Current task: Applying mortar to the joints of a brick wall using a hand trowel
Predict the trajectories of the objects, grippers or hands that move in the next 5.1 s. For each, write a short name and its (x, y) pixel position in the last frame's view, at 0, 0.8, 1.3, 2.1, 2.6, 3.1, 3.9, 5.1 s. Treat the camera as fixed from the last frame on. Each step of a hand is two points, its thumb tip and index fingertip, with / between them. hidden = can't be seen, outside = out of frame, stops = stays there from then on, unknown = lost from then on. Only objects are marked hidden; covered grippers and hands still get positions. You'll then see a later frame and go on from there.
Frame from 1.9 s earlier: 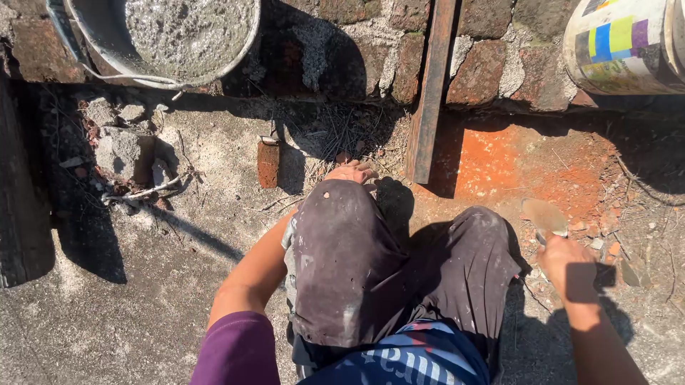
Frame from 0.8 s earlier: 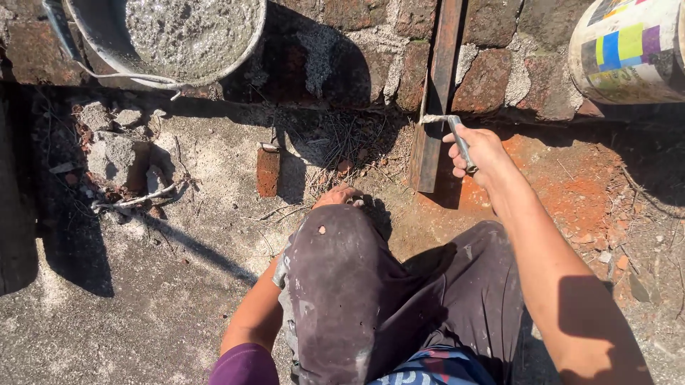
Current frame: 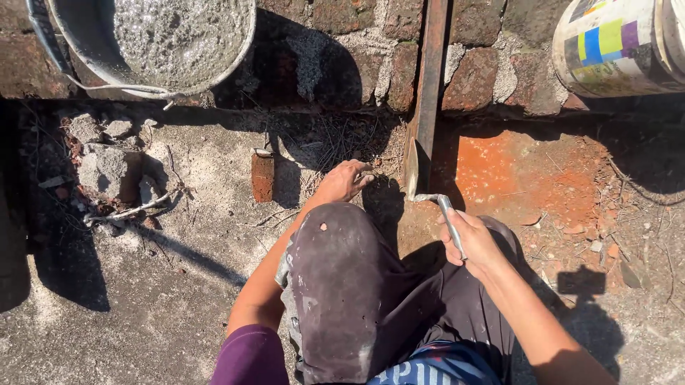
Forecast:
metal hand trowel: (417, 184) (376, 204) (389, 217) (383, 187) (363, 186) (394, 167) (378, 162) (373, 187)
left hand: (370, 179)/(371, 170) (351, 211)/(350, 202) (369, 230)/(367, 226) (364, 218)/(363, 210) (329, 202)/(330, 195) (209, 190)/(182, 190) (216, 195)/(186, 192) (209, 196)/(179, 194)
right hand: (450, 211)/(439, 219) (400, 232)/(404, 246) (373, 254)/(377, 261) (375, 207)/(363, 222) (368, 211)/(361, 226) (366, 175)/(358, 190) (359, 164)/(346, 180) (360, 210)/(357, 224)

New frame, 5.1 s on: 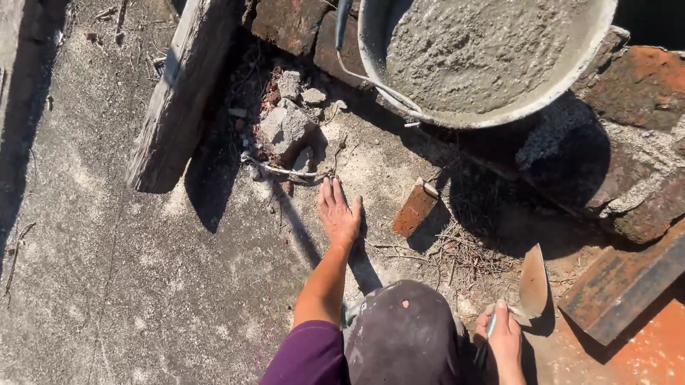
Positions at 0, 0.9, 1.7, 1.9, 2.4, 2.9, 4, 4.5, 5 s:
metal hand trowel: (530, 289) (575, 300) (587, 304) (557, 275) (584, 288) (580, 283) (501, 249) (539, 323) (506, 324)
left hand: (358, 198)/(333, 180) (366, 199)/(341, 181) (371, 199)/(348, 180) (370, 198)/(346, 180) (370, 200)/(347, 183) (373, 200)/(347, 179) (375, 212)/(344, 184) (369, 218)/(349, 195) (443, 302)/(448, 290)
right hand: (499, 303)/(485, 313) (542, 294)/(518, 288) (548, 297)/(528, 292) (527, 271)/(504, 271) (551, 278)/(528, 277) (558, 281)/(531, 282) (489, 259)/(466, 271) (512, 317)/(480, 327) (465, 345)/(471, 341)

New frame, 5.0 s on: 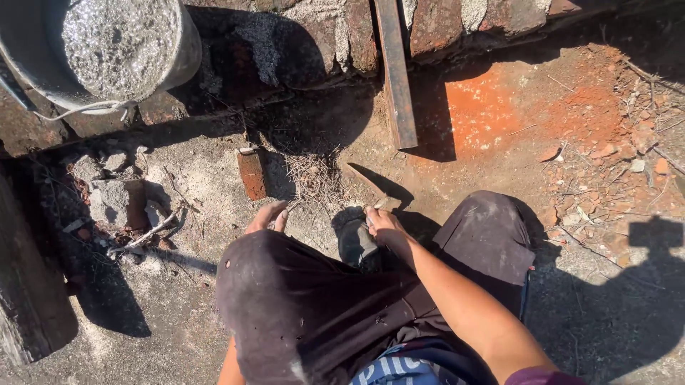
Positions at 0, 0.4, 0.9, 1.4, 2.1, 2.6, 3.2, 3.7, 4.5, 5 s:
metal hand trowel: (370, 190) (409, 153) (424, 147) (407, 168) (493, 145) (542, 141) (546, 156) (546, 156) (546, 156) hidden
white plastic bucket with colorful label: outside outside outside outside outside outside outside outside outside (556, 85)
left hand: (287, 212)/(285, 201) (302, 205)/(302, 199) (305, 215)/(304, 210) (305, 219)/(304, 215) (329, 20)/(323, 10) outside outside outside outside outside
right hand: (363, 230)/(368, 224) (429, 171)/(443, 183) (444, 158)/(455, 173) (427, 182)/(441, 195) (494, 171)/(498, 187) (538, 175)/(550, 170) outside outside outside (579, 88)/(562, 91)

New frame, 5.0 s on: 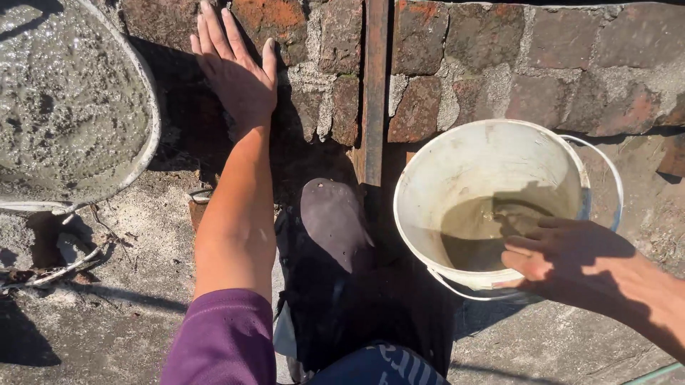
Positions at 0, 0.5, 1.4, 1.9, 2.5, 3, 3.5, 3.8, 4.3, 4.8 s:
white plastic bucket with colorful label: (492, 205) (499, 144) (488, 170) (481, 172) (476, 202) (457, 147) (453, 187) (480, 215) (501, 238) (472, 191)
right hand: (512, 257)/(497, 232) (473, 172)/(484, 155) (453, 193)/(508, 181) (471, 194)/(493, 198) (448, 227)/(463, 212) (403, 181)/(458, 160) (432, 259)/(455, 243) (471, 282)/(502, 272) (512, 301)/(532, 293) (460, 230)/(493, 209)

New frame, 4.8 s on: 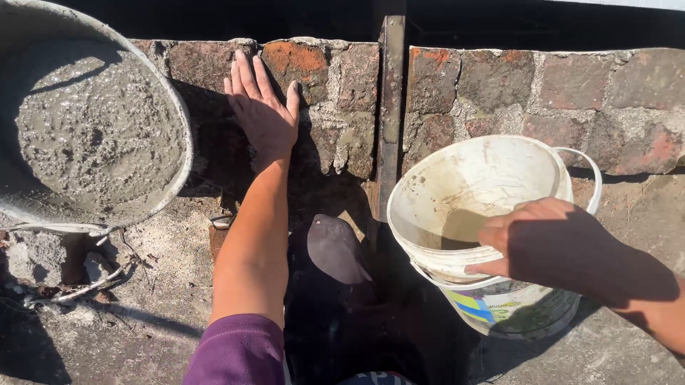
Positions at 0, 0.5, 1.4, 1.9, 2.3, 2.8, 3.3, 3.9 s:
white plastic bucket with colorful label: (487, 230) (437, 157) (435, 169) (446, 175) (486, 253) (478, 193) (466, 218) (462, 218)
right hand: (474, 271)/(507, 252) (418, 194)/(465, 171) (421, 194)/(466, 159) (477, 231)/(486, 231) (493, 304)/(520, 278) (460, 211)/(511, 185) (494, 254)/(510, 255) (451, 231)/(494, 231)

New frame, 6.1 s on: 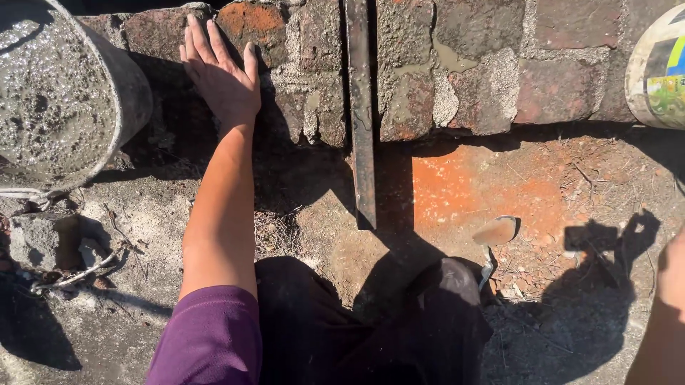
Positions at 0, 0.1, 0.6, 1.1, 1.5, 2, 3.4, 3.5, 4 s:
metal hand trowel: (493, 237) (493, 237) (496, 238) (451, 17) (406, 15) (430, 102) (411, 179) (455, 183) (482, 197)
right hand: (634, 219)/(636, 213) (540, 251)/(548, 248) (496, 274)/(495, 267) (480, 55)/(493, 76) (451, 27)/(479, 40) (473, 112)/(508, 103) (425, 196)/(422, 210) (463, 201)/(459, 211) (484, 216)/(480, 226)

